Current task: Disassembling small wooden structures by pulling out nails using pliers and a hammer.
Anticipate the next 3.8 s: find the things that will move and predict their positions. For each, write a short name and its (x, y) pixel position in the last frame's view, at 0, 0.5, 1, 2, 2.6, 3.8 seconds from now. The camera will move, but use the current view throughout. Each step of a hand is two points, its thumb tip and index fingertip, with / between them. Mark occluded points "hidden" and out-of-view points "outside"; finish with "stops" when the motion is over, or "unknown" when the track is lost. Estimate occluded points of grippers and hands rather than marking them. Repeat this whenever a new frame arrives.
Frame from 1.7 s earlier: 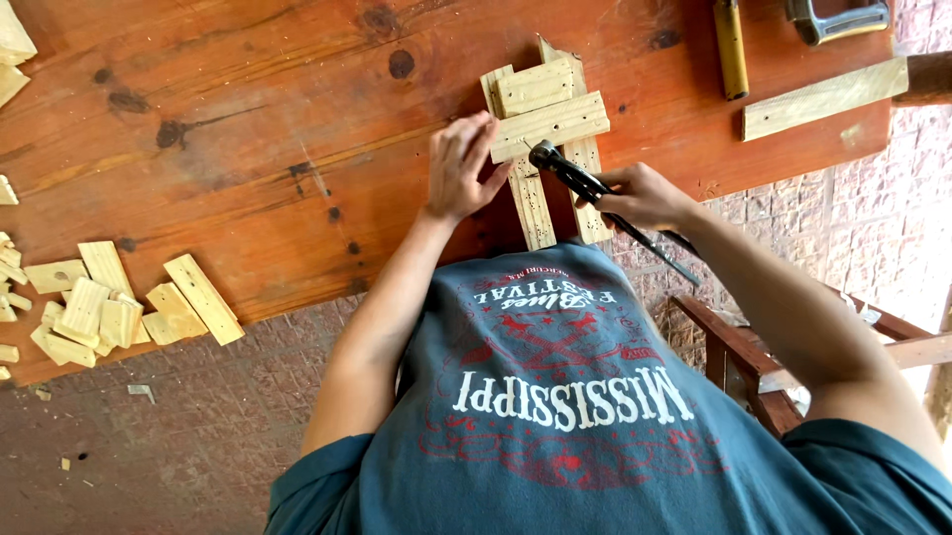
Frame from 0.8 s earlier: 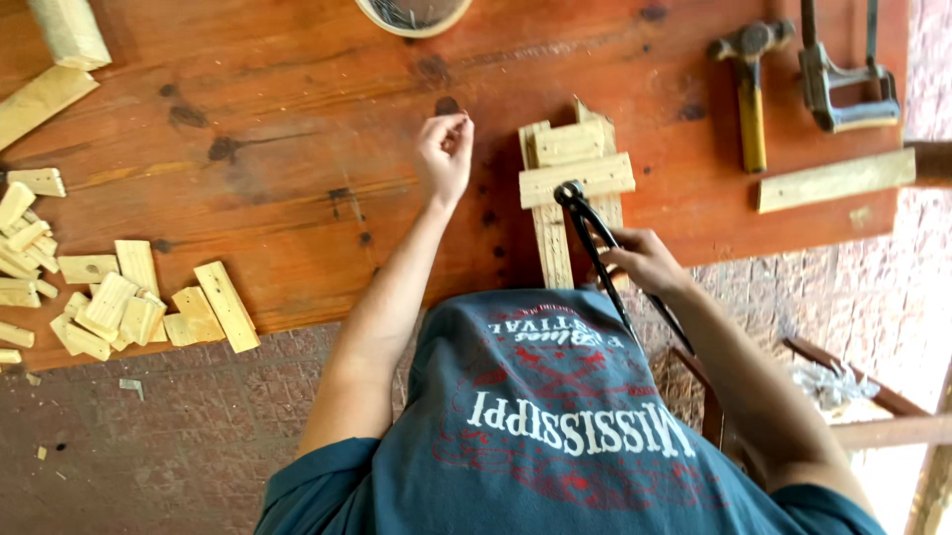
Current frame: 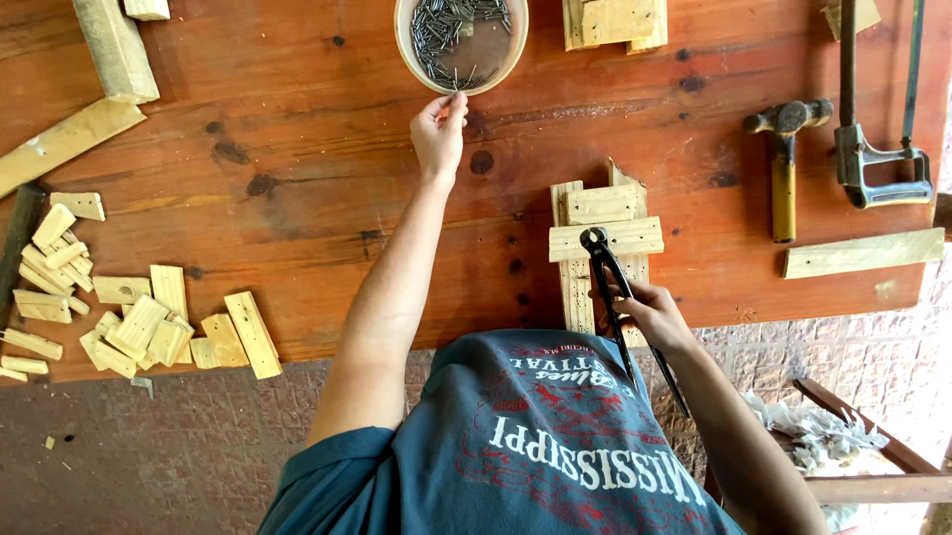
black long-handled pincers: (622, 305) (632, 300) (707, 243) (719, 213) stops
short wooden slat with nail holes: (605, 239) (605, 239) (605, 239) (595, 245) (399, 283) (235, 342)
left hand: (461, 94)/(465, 100) (512, 166)/(510, 166) (550, 244)/(550, 243) (543, 263)/(538, 251) (378, 317)/(367, 303) (262, 385)/(264, 376)
right hand: (615, 305)/(601, 272) (625, 300)/(618, 273) (692, 245)/(711, 220) (649, 261)/(652, 245) (450, 257)/(448, 245) (274, 299)/(267, 292)

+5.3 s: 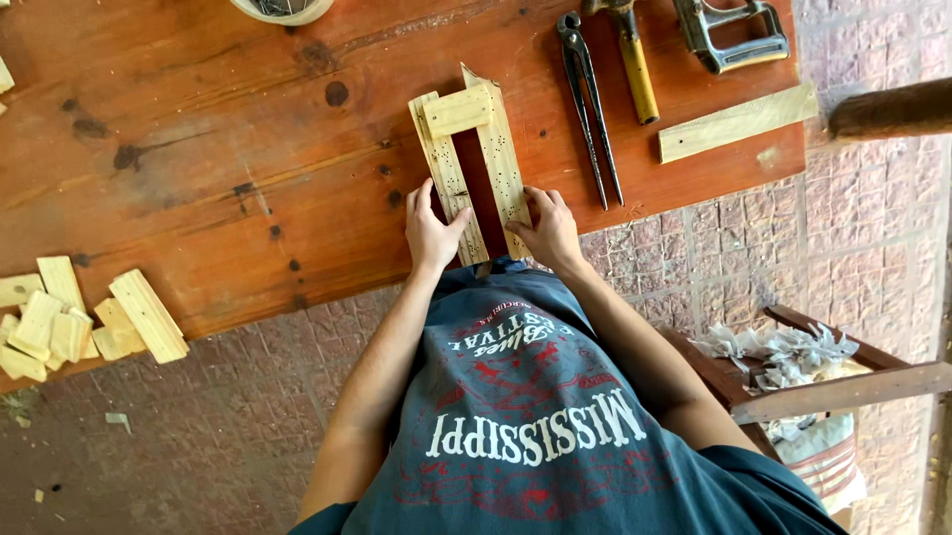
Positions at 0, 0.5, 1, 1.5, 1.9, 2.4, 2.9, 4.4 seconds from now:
black long-handled pincers: (589, 104) (589, 104) (588, 102) (580, 130) (542, 174) (554, 182) (534, 124) (571, 168)
left hand: (470, 213)/(434, 183) (441, 175)/(426, 152) (467, 98)/(466, 80) (482, 122)/(470, 84) (480, 118)/(469, 81) (480, 115)/(467, 81) (474, 113)/(462, 78) (481, 113)/(474, 73)
right hand: (506, 227)/(525, 190) (534, 213)/(545, 197) (569, 148)/(594, 118) (571, 141)/(577, 146) (536, 180)/(533, 188) (547, 170)/(545, 167) (502, 106)/(518, 122) (552, 154)/(543, 148)

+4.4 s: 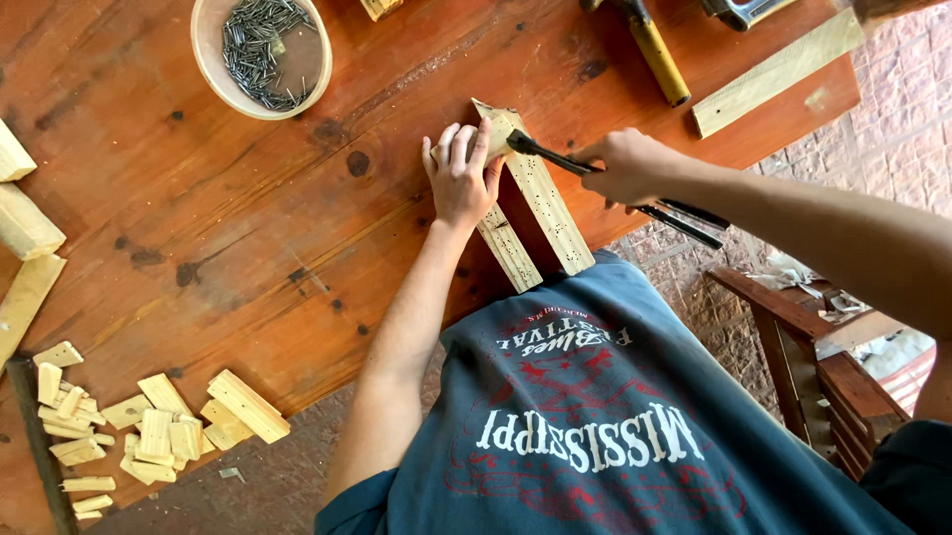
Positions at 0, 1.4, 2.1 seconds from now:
black long-handled pincers: (613, 184) (595, 246) (542, 226)
small metal nail: hidden (506, 187) (443, 183)
left hand: (509, 156)/(492, 119) (503, 198)/(505, 195) (440, 182)/(444, 187)
right hand: (591, 176)/(577, 168) (592, 249)/(566, 224) (540, 233)/(523, 207)

